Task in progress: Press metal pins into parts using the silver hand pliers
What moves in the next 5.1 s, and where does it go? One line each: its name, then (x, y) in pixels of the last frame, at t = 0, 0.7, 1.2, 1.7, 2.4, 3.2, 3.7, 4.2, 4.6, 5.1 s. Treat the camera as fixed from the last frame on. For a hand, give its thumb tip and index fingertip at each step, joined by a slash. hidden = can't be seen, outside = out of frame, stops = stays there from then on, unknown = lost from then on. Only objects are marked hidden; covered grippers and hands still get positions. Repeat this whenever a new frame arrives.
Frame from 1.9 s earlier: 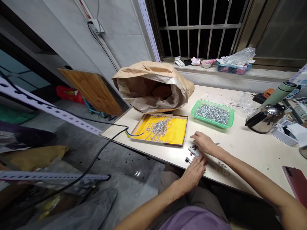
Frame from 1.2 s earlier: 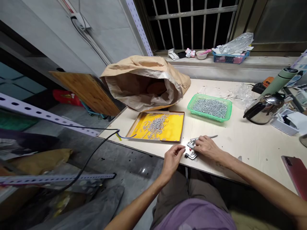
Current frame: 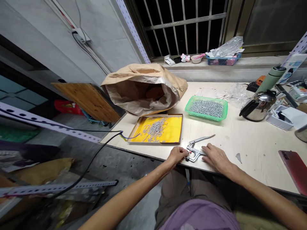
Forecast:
silver hand pliers: (197, 151) (196, 152) (196, 154) (203, 152) (204, 149) (195, 152) stops
small metal pin: hidden hidden hidden hidden hidden hidden hidden (168, 128) (187, 155) (189, 157)
left hand: (190, 152)/(188, 156) (189, 156)/(188, 159) (189, 159)/(188, 160) (199, 158)/(201, 149) (203, 152)/(204, 147) (213, 169)/(216, 161) (169, 129)/(171, 132) (168, 130)/(170, 130) (188, 155)/(186, 158) (190, 159)/(186, 161)
right hand: (204, 156)/(203, 151) (207, 157)/(203, 155) (206, 159)/(204, 139) (207, 157)/(207, 148) (208, 152)/(207, 147) (186, 154)/(187, 156) (202, 104)/(202, 104) (206, 151)/(203, 152) (207, 156)/(204, 156) (207, 157)/(205, 157)

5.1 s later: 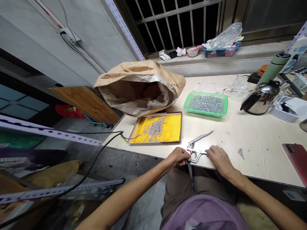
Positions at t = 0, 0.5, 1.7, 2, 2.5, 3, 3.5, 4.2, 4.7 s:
silver hand pliers: (197, 150) (197, 151) (205, 147) (195, 149) (196, 148) (196, 150) stops
small metal pin: hidden hidden hidden hidden hidden hidden (167, 130) (189, 154) (190, 155)
left hand: (191, 157)/(188, 159) (193, 157)/(188, 160) (203, 149)/(203, 145) (212, 160)/(214, 152) (217, 167)/(216, 161) (165, 132)/(168, 132) (168, 131)/(169, 133) (192, 154)/(186, 157) (192, 158)/(187, 159)
right hand: (209, 154)/(207, 154) (208, 157)/(204, 134) (208, 149)/(207, 144) (209, 138)/(208, 138) (189, 152)/(190, 155) (200, 105)/(198, 105) (204, 149)/(202, 148) (207, 152)/(204, 153) (207, 153)/(206, 154)

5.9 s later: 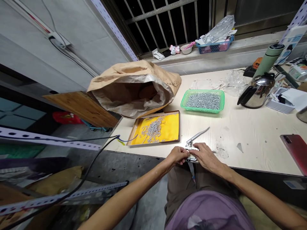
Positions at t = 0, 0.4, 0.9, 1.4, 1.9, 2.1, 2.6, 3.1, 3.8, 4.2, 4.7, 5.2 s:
silver hand pliers: (193, 146) (194, 148) (195, 148) (195, 148) (195, 148) (196, 147) (203, 144) (203, 140) (192, 145) (189, 144) (192, 145) (194, 144)
small metal pin: (189, 153) (189, 153) (189, 154) (189, 154) (189, 154) hidden hidden hidden hidden (173, 132) hidden hidden
left hand: (191, 155)/(187, 156) (192, 153)/(187, 157) (193, 156)/(187, 158) (192, 156)/(188, 157) (192, 155)/(187, 158) (193, 152)/(191, 151) (203, 149)/(202, 141) (203, 145)/(203, 138) (215, 162)/(213, 152) (207, 155)/(210, 146) (161, 120)/(163, 122) (180, 135)/(181, 139)
right hand: (196, 154)/(189, 150) (203, 152)/(196, 146) (202, 152)/(196, 147) (202, 152)/(199, 131) (204, 151)/(203, 138) (204, 150)/(204, 142) (207, 148)/(208, 142) (207, 143)/(206, 138) (188, 149)/(190, 150) (175, 130)/(174, 133) (205, 114)/(202, 112) (205, 149)/(203, 147)

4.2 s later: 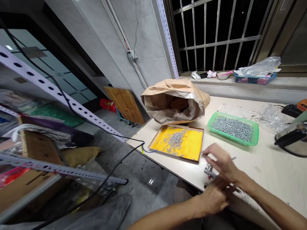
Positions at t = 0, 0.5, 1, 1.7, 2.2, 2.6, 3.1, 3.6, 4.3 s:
silver hand pliers: (211, 172) (215, 176) (217, 175) (216, 176) (216, 176) (216, 177) (216, 177) (226, 177) (212, 177)
small metal pin: hidden hidden (204, 160) (208, 179) (207, 180) (207, 182) (207, 181) hidden hidden
left hand: (229, 195)/(233, 184) (184, 134)/(185, 136) (202, 158)/(201, 162) (207, 178)/(205, 183) (208, 181)/(204, 187) (208, 181)/(205, 186) (208, 179)/(207, 180) (223, 182)/(224, 173) (232, 195)/(236, 187)
right hand: (206, 154)/(202, 155) (237, 145)/(234, 141) (228, 186)/(225, 182) (229, 184)/(226, 185) (231, 186)/(227, 187) (226, 186)/(224, 161) (225, 183)/(227, 172) (230, 183)/(229, 177) (231, 167)/(229, 166)

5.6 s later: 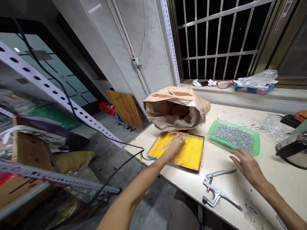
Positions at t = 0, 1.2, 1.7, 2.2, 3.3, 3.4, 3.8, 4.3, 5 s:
left hand: (183, 142)/(183, 144) (208, 193)/(204, 197) (211, 197)/(203, 200) (209, 192)/(206, 190) (228, 202)/(232, 190) (236, 214)/(238, 200) (238, 221)/(239, 208) (210, 175)/(210, 160) (184, 156)/(185, 155)
right hand: (232, 154)/(228, 151) (230, 199)/(228, 202) (228, 206)/(223, 173) (227, 198)/(226, 183) (231, 185)/(228, 179) (232, 179)/(229, 177) (209, 188)/(208, 189) (231, 144)/(230, 145) (224, 153)/(221, 147)

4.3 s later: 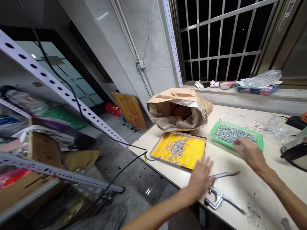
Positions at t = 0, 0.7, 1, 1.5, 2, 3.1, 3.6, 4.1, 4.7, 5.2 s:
silver hand pliers: (217, 193) (217, 193) (217, 193) (217, 193) (217, 189) (215, 191) (216, 192) (225, 192) (212, 191) (214, 191)
small metal pin: hidden hidden hidden hidden (205, 154) (209, 196) hidden hidden hidden hidden
left hand: (212, 177)/(212, 162) (186, 157)/(187, 156) (191, 149)/(191, 151) (203, 150)/(202, 151) (204, 157)/(204, 160) (211, 199)/(205, 202) (216, 198)/(214, 193) (227, 198)/(223, 192) (239, 222)/(241, 210) (225, 229)/(225, 226)
right hand: (234, 146)/(232, 147) (226, 155)/(223, 148) (229, 171)/(225, 165) (234, 191)/(228, 185) (234, 205)/(227, 199) (232, 207)/(228, 178) (232, 200)/(231, 188) (231, 194)/(229, 191) (235, 180)/(233, 181) (200, 191)/(200, 191)

